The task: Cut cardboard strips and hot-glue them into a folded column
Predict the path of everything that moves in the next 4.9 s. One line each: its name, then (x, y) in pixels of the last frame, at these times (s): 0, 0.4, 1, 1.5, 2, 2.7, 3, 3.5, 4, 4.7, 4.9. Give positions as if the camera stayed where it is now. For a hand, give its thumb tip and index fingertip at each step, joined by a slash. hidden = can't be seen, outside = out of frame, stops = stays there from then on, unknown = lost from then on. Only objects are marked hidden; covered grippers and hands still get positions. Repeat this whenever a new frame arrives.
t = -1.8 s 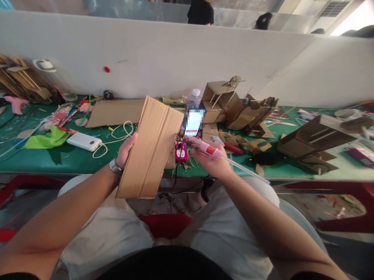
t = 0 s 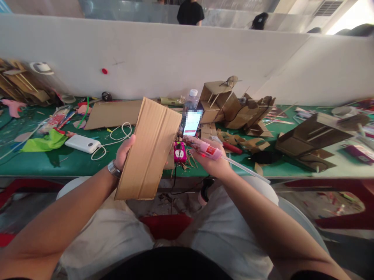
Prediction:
creased cardboard panel: (148, 150) (148, 151) (149, 152) (149, 155) (149, 156) (123, 134) (108, 126) (104, 125) (113, 128) (135, 140) (136, 140)
plain cardboard strip: (169, 161) (169, 161) (169, 161) (169, 161) (169, 161) (169, 161) (169, 161) (169, 161) (164, 144) (164, 125) (162, 128)
pink hot glue gun: (206, 149) (208, 146) (211, 144) (214, 142) (214, 141) (194, 148) (177, 157) (168, 163) (195, 145) (202, 148) (198, 151)
left hand: (135, 133)/(162, 140) (135, 135)/(164, 139) (136, 136)/(165, 142) (137, 138)/(167, 148) (136, 136)/(167, 146) (95, 112)/(137, 109) (69, 105)/(114, 96) (64, 104)/(108, 94) (80, 108)/(123, 102) (111, 118)/(143, 119) (113, 118)/(137, 116)
right hand: (190, 150)/(187, 144) (192, 148)/(188, 144) (194, 146)/(190, 138) (197, 144)/(194, 136) (198, 143)/(198, 138) (181, 150)/(179, 138) (172, 166)/(175, 161) (170, 168)/(169, 165) (181, 149)/(182, 147) (185, 150)/(188, 133) (183, 153)/(184, 139)

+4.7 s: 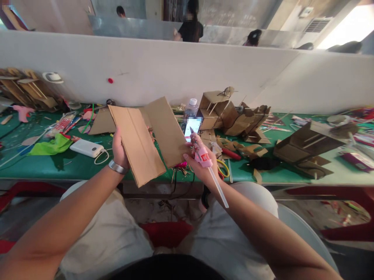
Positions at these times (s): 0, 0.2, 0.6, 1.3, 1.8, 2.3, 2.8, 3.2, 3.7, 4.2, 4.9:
creased cardboard panel: (138, 145) (139, 145) (139, 145) (139, 146) (138, 145) (136, 145) (134, 145) (135, 146) (135, 146) (138, 147) (152, 156)
plain cardboard strip: (167, 132) (165, 135) (164, 134) (163, 134) (162, 135) (160, 137) (158, 137) (157, 139) (156, 139) (159, 139) (180, 152)
pink hot glue gun: (202, 153) (198, 156) (198, 157) (193, 159) (192, 161) (192, 162) (186, 167) (183, 169) (181, 171) (185, 167) (201, 153)
left hand: (118, 125)/(146, 126) (119, 125)/(141, 123) (121, 125)/(143, 125) (123, 125)/(141, 124) (122, 125)/(141, 123) (121, 124)/(140, 122) (121, 125)/(137, 123) (124, 126)/(136, 124) (124, 125)/(135, 125) (127, 126)/(140, 125) (141, 142)/(155, 146)
right hand: (185, 155)/(188, 139) (183, 158)/(184, 144) (183, 157)/(184, 145) (180, 161)/(180, 147) (179, 163)/(180, 143) (178, 163)/(179, 143) (175, 167)/(173, 156) (172, 169)/(172, 163) (175, 169)/(172, 166) (175, 166)/(174, 161) (183, 155)/(189, 138)

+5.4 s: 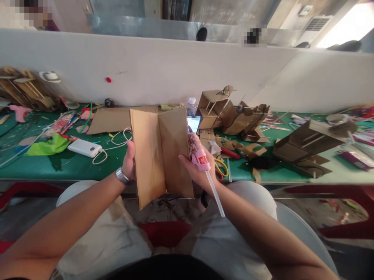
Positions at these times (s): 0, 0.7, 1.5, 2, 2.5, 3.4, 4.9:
creased cardboard panel: (148, 156) (147, 156) (145, 154) (146, 155) (144, 152) hidden (143, 149)
pink hot glue gun: (200, 155) (201, 157) (206, 160) (204, 159) (203, 164) (204, 165) (199, 163)
left hand: (126, 139)/(155, 141) (127, 145)/(154, 145) (125, 141)/(153, 139) (126, 145)/(149, 142) (127, 154)/(147, 145) unknown
right hand: (181, 155)/(187, 137) (182, 156)/(186, 144) (183, 156)/(190, 139) (183, 155)/(190, 137) (181, 158)/(188, 141) (181, 158)/(186, 145) (180, 158)/(183, 148)

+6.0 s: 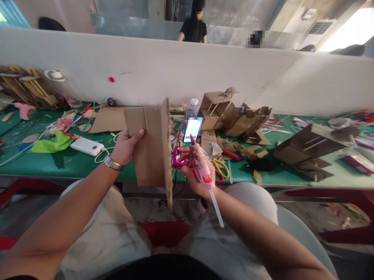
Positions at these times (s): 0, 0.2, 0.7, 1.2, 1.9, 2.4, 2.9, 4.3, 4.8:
creased cardboard panel: (146, 146) (152, 151) (164, 161) (175, 170) (174, 177) (175, 177) (175, 176) (174, 175) (174, 173)
plain cardboard strip: (167, 152) (165, 154) (160, 160) (156, 165) (160, 170) stops
pink hot glue gun: (202, 167) (197, 168) (191, 167) (194, 161) (205, 159) (205, 156) (204, 156) (203, 159) (202, 160)
right hand: (180, 167)/(183, 149) (177, 168)/(178, 153) (173, 171)/(173, 158) (175, 165)/(177, 154) (189, 158)/(187, 139) (190, 156)/(188, 139) (188, 156)/(188, 139) (186, 159)/(187, 143) (186, 160)/(184, 144)

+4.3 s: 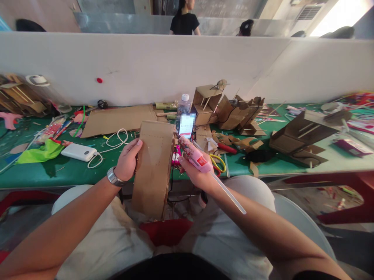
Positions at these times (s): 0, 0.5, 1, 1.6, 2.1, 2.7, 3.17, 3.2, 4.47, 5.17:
creased cardboard panel: (168, 174) (168, 173) (167, 170) (166, 168) (165, 165) (162, 161) (159, 158) (159, 158) hidden (162, 163)
plain cardboard strip: (153, 169) (152, 168) (151, 166) (149, 164) (148, 162) (145, 159) (141, 156) (141, 156) hidden (144, 160)
pink hot glue gun: (196, 156) (195, 157) (194, 159) (191, 161) (188, 164) (186, 168) (183, 170) (183, 170) (184, 167) (187, 163)
left hand: (143, 140)/(145, 139) (142, 139)/(144, 138) (139, 138)/(141, 138) (136, 136)/(138, 137) (134, 135)/(136, 136) (129, 132)/(130, 134) (125, 130)/(128, 132) (125, 130)/(127, 132) unknown
right hand: (178, 157)/(179, 140) (179, 158)/(176, 142) (177, 160)/(174, 147) (176, 163)/(170, 150) (173, 167)/(168, 151) (171, 170)/(165, 158) (171, 173)/(162, 162) (171, 173)/(161, 161) (170, 170)/(183, 171) (174, 165)/(184, 168)

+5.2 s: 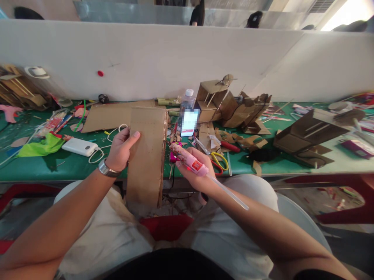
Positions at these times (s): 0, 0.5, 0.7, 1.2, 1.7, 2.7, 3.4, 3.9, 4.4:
creased cardboard panel: (164, 159) (163, 157) (162, 156) (159, 153) (154, 148) (144, 137) (136, 132) (135, 132) (138, 134)
plain cardboard strip: (146, 156) (145, 155) (143, 154) (141, 152) (136, 146) (126, 137) (117, 133) (117, 134) (119, 135)
pink hot glue gun: (191, 161) (191, 162) (190, 163) (187, 166) (184, 171) (178, 179) (176, 185) stops
left hand: (140, 132)/(141, 129) (138, 131)/(139, 130) (136, 130)/(137, 129) (134, 129)/(135, 126) (126, 123)/(128, 120) (111, 116)/(114, 113) (102, 112)/(104, 108) (102, 113)/(103, 111) (104, 115)/(106, 112)
right hand: (177, 163)/(187, 165) (177, 164)/(187, 166) (176, 166)/(187, 168) (175, 168)/(186, 170) (172, 175)/(181, 176) (168, 185)/(171, 184) (169, 191)/(178, 189) (168, 192)/(171, 189) (172, 192)/(177, 189)

